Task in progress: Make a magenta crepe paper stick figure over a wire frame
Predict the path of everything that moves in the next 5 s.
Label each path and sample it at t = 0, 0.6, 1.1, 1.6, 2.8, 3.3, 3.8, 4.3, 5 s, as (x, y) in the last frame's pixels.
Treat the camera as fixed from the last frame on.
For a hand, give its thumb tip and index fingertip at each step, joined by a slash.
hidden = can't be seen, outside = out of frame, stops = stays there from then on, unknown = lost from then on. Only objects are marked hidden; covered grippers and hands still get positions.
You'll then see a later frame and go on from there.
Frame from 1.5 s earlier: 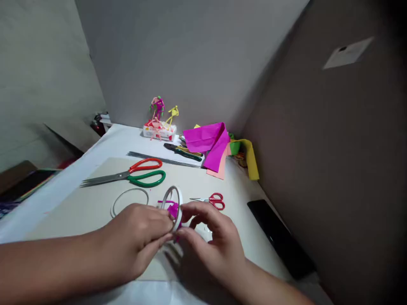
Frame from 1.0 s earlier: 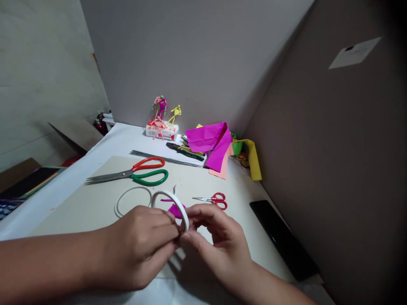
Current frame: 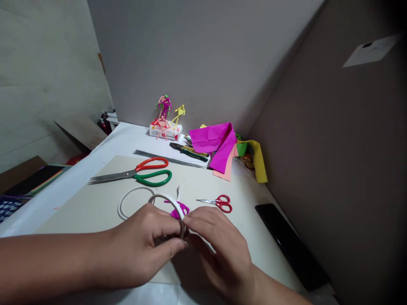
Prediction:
white tape roll: (167, 213) (170, 218) (176, 231) (178, 215) (214, 205) stops
magenta crepe paper stick figure: (179, 211) (179, 211) (179, 211) (179, 211) (182, 211) (192, 210) (197, 233) (195, 245) (191, 245)
left hand: (180, 241)/(164, 255) (182, 244)/(167, 265) (179, 248)/(168, 281) (168, 217)/(154, 246) (161, 218)/(161, 227) (172, 221)/(168, 227) unknown
right hand: (194, 241)/(185, 225) (199, 243)/(192, 244) (199, 250)/(195, 256) (214, 235)/(212, 220) (187, 229)/(203, 217) (204, 207)/(222, 203) (205, 215)/(226, 208) (203, 226)/(219, 215) (201, 241)/(202, 249)

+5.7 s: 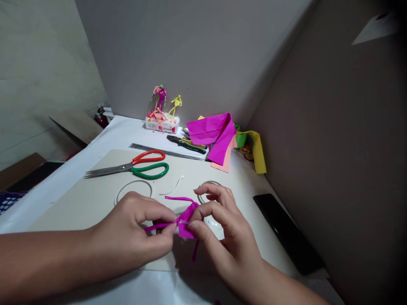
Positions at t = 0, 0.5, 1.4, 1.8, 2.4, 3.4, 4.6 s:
left hand: (172, 224)/(175, 236) (173, 223)/(175, 238) (176, 225)/(178, 238) (176, 228)/(172, 246) (177, 231)/(172, 251) (171, 229)/(165, 247) (172, 231)/(173, 238)
right hand: (194, 220)/(193, 230) (197, 221)/(192, 224) (196, 218)/(193, 220) (196, 214)/(193, 220) (193, 217)/(203, 219) (195, 223)/(189, 222) (192, 219)/(186, 221)

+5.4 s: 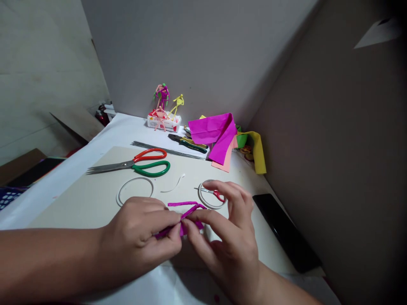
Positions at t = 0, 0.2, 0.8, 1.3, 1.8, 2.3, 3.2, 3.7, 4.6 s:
left hand: (178, 219)/(179, 235) (179, 221)/(179, 239) (180, 231)/(184, 244) (177, 223)/(177, 241) (175, 223)/(176, 241) (175, 222)/(176, 239) (180, 227)/(182, 242) (178, 232)/(186, 242) (178, 232)/(179, 247)
right hand: (193, 215)/(191, 218) (193, 216)/(190, 217) (193, 223)/(189, 223) (200, 222)/(188, 223) (200, 222)/(187, 222) (198, 224)/(188, 224) (197, 229)/(189, 228) stops

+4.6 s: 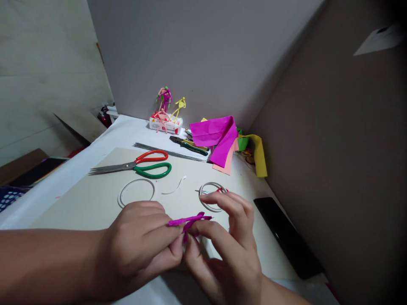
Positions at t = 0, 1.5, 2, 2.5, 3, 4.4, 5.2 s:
magenta crepe paper stick figure: (189, 224) (189, 215) (192, 218) (194, 221) (193, 224) (190, 197) (190, 198)
left hand: (179, 235)/(180, 250) (174, 220)/(177, 231) (178, 223)/(180, 237) (180, 226)/(179, 243) (185, 237)/(189, 244) (191, 217)/(181, 234) (187, 214)/(178, 233)
right hand: (197, 230)/(190, 233) (200, 227)/(195, 222) (206, 221)/(200, 222) (206, 219)/(205, 209) (193, 215)/(193, 199) (201, 202)/(200, 214) (203, 210)/(200, 196)

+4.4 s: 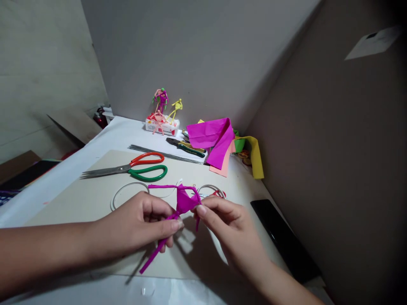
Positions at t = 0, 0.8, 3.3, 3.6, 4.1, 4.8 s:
magenta crepe paper stick figure: (184, 202) (185, 203) (170, 253) (183, 205) (182, 191) (152, 139)
left hand: (185, 223)/(175, 241) (182, 219)/(172, 239) (152, 289)/outside (180, 229)/(185, 240) (177, 201)/(177, 225) (149, 151)/(147, 173)
right hand: (196, 207)/(195, 220) (197, 215)/(194, 201) (187, 247)/(183, 257) (196, 207)/(199, 220) (218, 184)/(212, 192) (203, 208)/(206, 210)

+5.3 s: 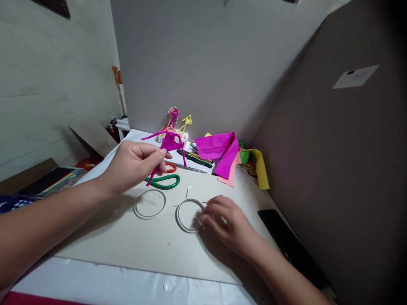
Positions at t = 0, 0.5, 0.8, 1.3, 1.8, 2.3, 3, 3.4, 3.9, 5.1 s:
magenta crepe paper stick figure: (169, 141) (174, 153) (169, 155) (179, 167) (186, 183) (188, 191) (188, 190) (188, 191) (189, 192) (189, 198)
small red scissors: (212, 204) (222, 203) (223, 198) (217, 197) (211, 208) (210, 209) (208, 209) (209, 209) (210, 214) (205, 214)
left hand: (167, 153)/(166, 171) (168, 161)/(165, 179) (164, 164)/(168, 180) (175, 174)/(177, 192) (182, 190)/(183, 206) (184, 197)/(182, 216) (185, 196)/(190, 210) (183, 196)/(187, 213) (185, 197)/(184, 219) (184, 202)/(182, 223)
right hand: (209, 213)/(205, 215) (234, 207)/(230, 212) (230, 202)/(230, 203) (214, 204)/(213, 206) (214, 220)/(216, 223) (215, 220)/(216, 215) (215, 220)/(217, 219) (216, 217)/(218, 222) (217, 224)/(219, 226) (211, 228)/(217, 232)

